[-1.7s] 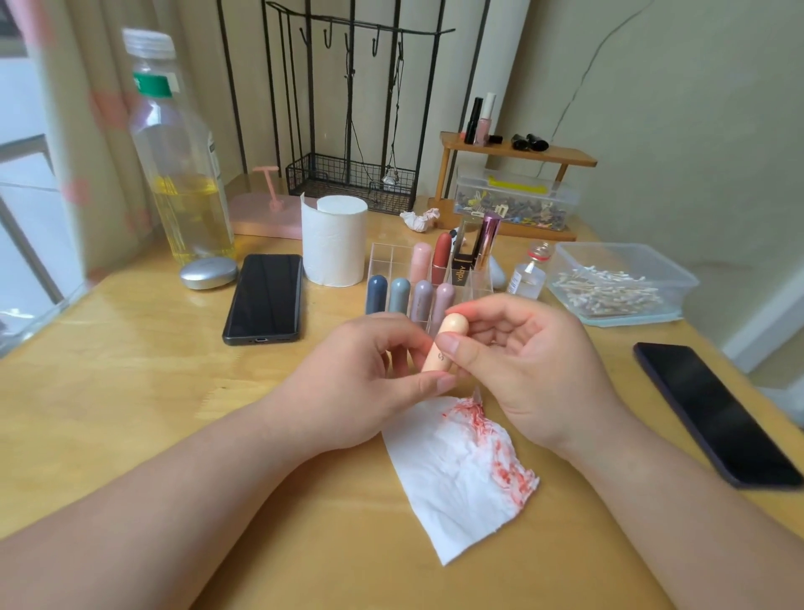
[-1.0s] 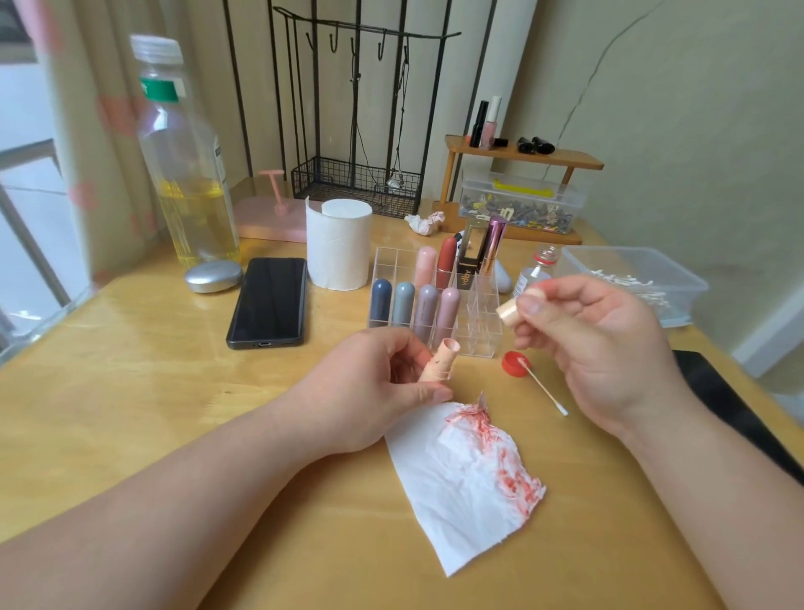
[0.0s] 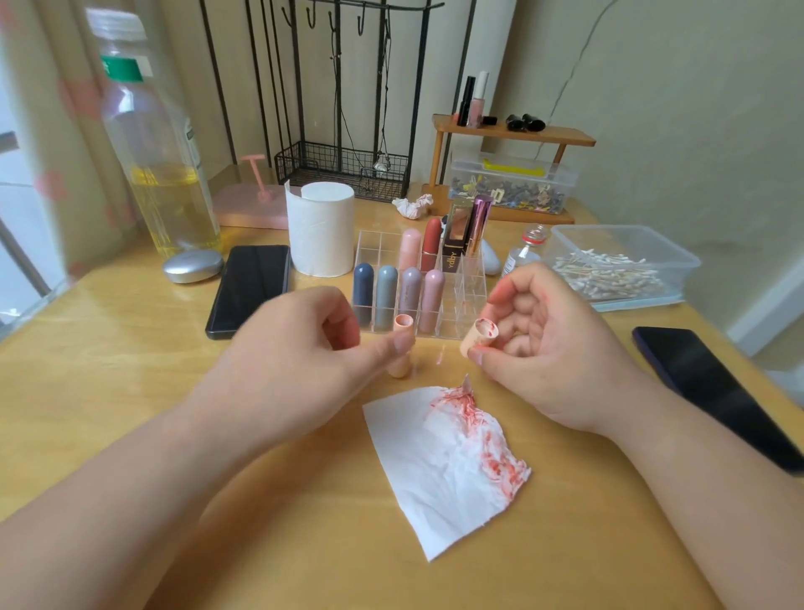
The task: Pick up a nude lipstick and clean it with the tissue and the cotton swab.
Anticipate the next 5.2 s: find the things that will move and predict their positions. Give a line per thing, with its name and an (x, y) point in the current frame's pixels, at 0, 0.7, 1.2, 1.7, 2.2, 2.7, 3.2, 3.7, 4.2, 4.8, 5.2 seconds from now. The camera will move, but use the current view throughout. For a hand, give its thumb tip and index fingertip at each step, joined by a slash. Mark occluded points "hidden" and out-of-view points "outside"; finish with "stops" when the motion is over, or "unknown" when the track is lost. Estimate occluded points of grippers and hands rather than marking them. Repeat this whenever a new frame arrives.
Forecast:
nude lipstick cap: (479, 337) (475, 393) (466, 373) (425, 317) (425, 322) (442, 366) (428, 366) (433, 363) (422, 363) (426, 357) (429, 362)
red-stained white tissue: (445, 464) (471, 500) (449, 494) (440, 455) (489, 361) (508, 308) (497, 351) (502, 356) (492, 358) (493, 359) (492, 367)
left hand: (412, 335)/(348, 347) (442, 409)/(431, 386) (483, 415)/(473, 368) (444, 348)/(443, 319) (449, 345)/(442, 327) (460, 392)/(443, 369) (435, 331)/(438, 404) (434, 325)/(419, 432) (438, 325)/(400, 398) (430, 327)/(402, 414) (447, 322)/(406, 399)
right hand: (470, 354)/(489, 307) (469, 408)/(466, 329) (459, 403)/(473, 322) (516, 337)/(452, 310) (488, 335)/(441, 316) (506, 324)/(544, 311) (475, 368)/(489, 317) (455, 379)/(497, 334) (452, 374)/(503, 349) (450, 370)/(508, 352) (442, 373)/(518, 381)

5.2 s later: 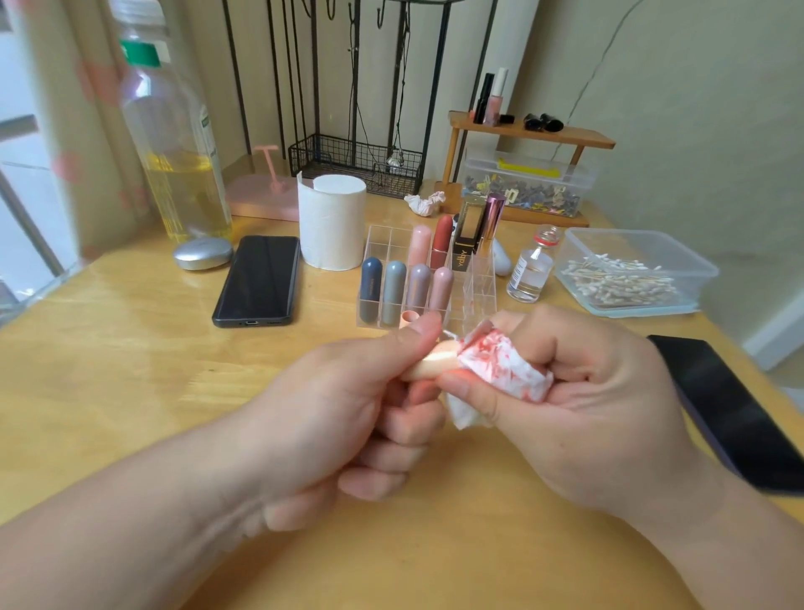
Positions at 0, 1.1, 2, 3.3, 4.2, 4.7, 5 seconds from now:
red-stained white tissue: (498, 369) (491, 410) (501, 414) (482, 377) (472, 389) (479, 385) (474, 396)
left hand: (453, 320)/(408, 396) (445, 354)/(416, 382) (459, 360)/(423, 383) (432, 314)/(404, 395) (437, 319)/(410, 389) (427, 313)/(413, 399) (436, 318)/(418, 394)
right hand: (446, 372)/(524, 384) (482, 383)/(522, 373) (485, 385)/(505, 367) (444, 373)/(531, 399) (441, 360)/(520, 389) (450, 362)/(535, 391) (445, 356)/(521, 386)

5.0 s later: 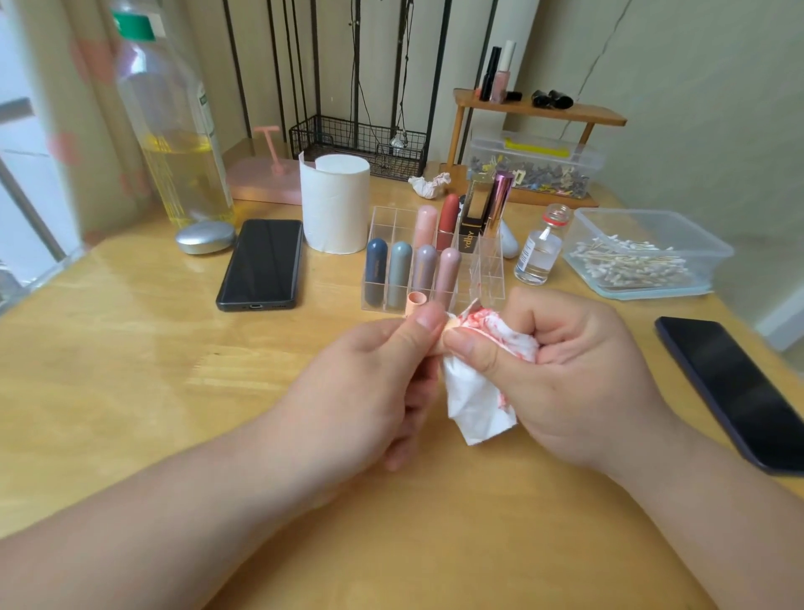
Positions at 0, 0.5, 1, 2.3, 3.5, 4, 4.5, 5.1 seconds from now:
nude lipstick cap: (442, 337) (442, 332) (437, 310) (457, 333) (468, 344) (467, 355) (443, 334) (444, 336)
red-stained white tissue: (485, 375) (496, 364) (492, 366) (503, 416) (482, 444) stops
wooden cotton swab: hidden hidden hidden hidden (547, 355) (541, 346) (558, 314) (554, 319)
left hand: (445, 296)/(426, 374) (433, 290)/(420, 389) (450, 298)/(419, 335) (455, 339)/(455, 369) (478, 391)/(477, 354) (464, 375)/(481, 360) (439, 346)/(442, 333) (442, 350)/(448, 336)
right hand: (455, 335)/(533, 365) (466, 325)/(552, 365) (468, 319)/(508, 325) (529, 313)/(517, 296) (567, 320)/(589, 320) (539, 355)/(554, 357) (554, 311)/(560, 318) (547, 308)/(564, 328)

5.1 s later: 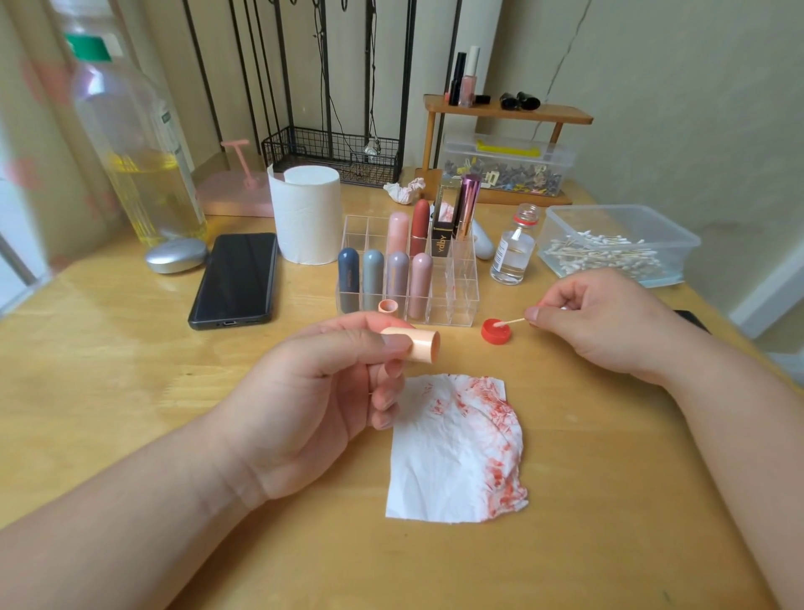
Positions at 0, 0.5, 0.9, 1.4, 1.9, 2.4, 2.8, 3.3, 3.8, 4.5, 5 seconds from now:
nude lipstick cap: (411, 343) (404, 336) (392, 318) (401, 330) (407, 332) (424, 335) (422, 343) (440, 372) (441, 378) (440, 379) (440, 388)
wooden cotton swab: (528, 318) (529, 314) (548, 244) (479, 324) (477, 327) (489, 328) (492, 337) (486, 331) (480, 339) (478, 342) (481, 348)
left hand: (408, 358)/(417, 343) (397, 336)/(413, 358) (386, 313)/(400, 335) (400, 319)/(417, 344) (402, 325)/(412, 343) (409, 349)/(432, 330) (425, 343)/(427, 331) (457, 410)/(465, 349) (454, 404)/(466, 369) (458, 406)/(468, 372) (457, 412)/(465, 375)
right hand: (521, 307)/(538, 326) (523, 296)/(538, 331) (553, 246)/(557, 268) (484, 329)/(489, 328) (480, 338)/(477, 337) (495, 338)/(497, 343) (495, 349)/(495, 352) (481, 339)/(485, 338) (473, 325)/(476, 350) (476, 322)/(481, 351) (476, 329)/(494, 359)

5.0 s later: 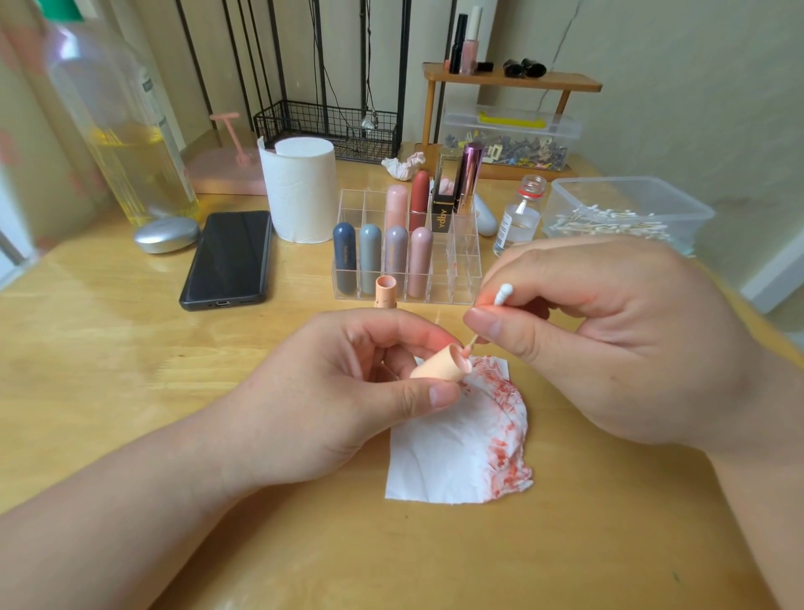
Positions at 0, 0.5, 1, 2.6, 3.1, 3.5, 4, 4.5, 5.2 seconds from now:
nude lipstick cap: (441, 366) (436, 372) (437, 372) (429, 374) (437, 362) (435, 367) (425, 359) (423, 350) (411, 346)
wooden cotton swab: (484, 322) (486, 335) (487, 329) (492, 339) (491, 331) (497, 327) (505, 321) (491, 321) (480, 342)
left hand: (459, 390)/(467, 352) (452, 403)/(457, 366) (452, 405)/(457, 355) (458, 397)/(433, 356) (453, 385)/(462, 346) (457, 388)/(453, 357) (446, 377)/(446, 342) (445, 372)/(440, 343) (447, 369)/(425, 335)
right hand: (478, 302)/(498, 334) (474, 316)/(502, 344) (481, 307)/(498, 337) (478, 315)/(481, 348) (474, 307)/(476, 338) unknown

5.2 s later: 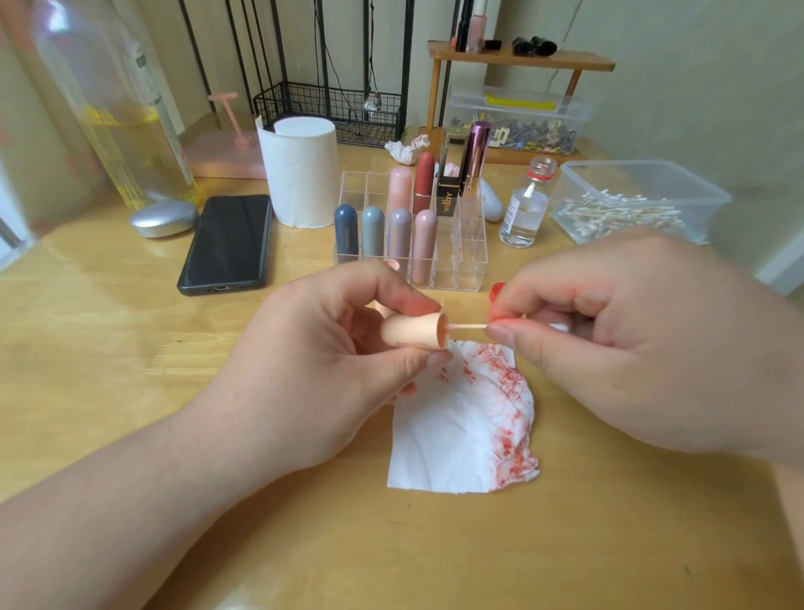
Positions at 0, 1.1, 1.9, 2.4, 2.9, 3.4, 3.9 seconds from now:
nude lipstick cap: (415, 331) (426, 348) (431, 357) (419, 340) (425, 352) (406, 356) (435, 395)
red-stained white tissue: (461, 419) (461, 419) (461, 419) (461, 419) (461, 419) (461, 419) (474, 459)
wooden cotton swab: (487, 327) (472, 343) (486, 373) (526, 308) (532, 311) hidden hidden
left hand: (452, 355)/(430, 320) (465, 377)/(455, 338) (467, 384)/(459, 347) (460, 366)/(447, 339) (463, 380)/(455, 351) (443, 378)/(417, 358) (475, 435)/(459, 386)
right hand: (496, 334)/(502, 352) (481, 344)/(493, 368) (489, 363)/(510, 390) (519, 309)/(526, 315) (517, 311)/(540, 322) (484, 313)/(501, 304) (487, 382)/(453, 327)

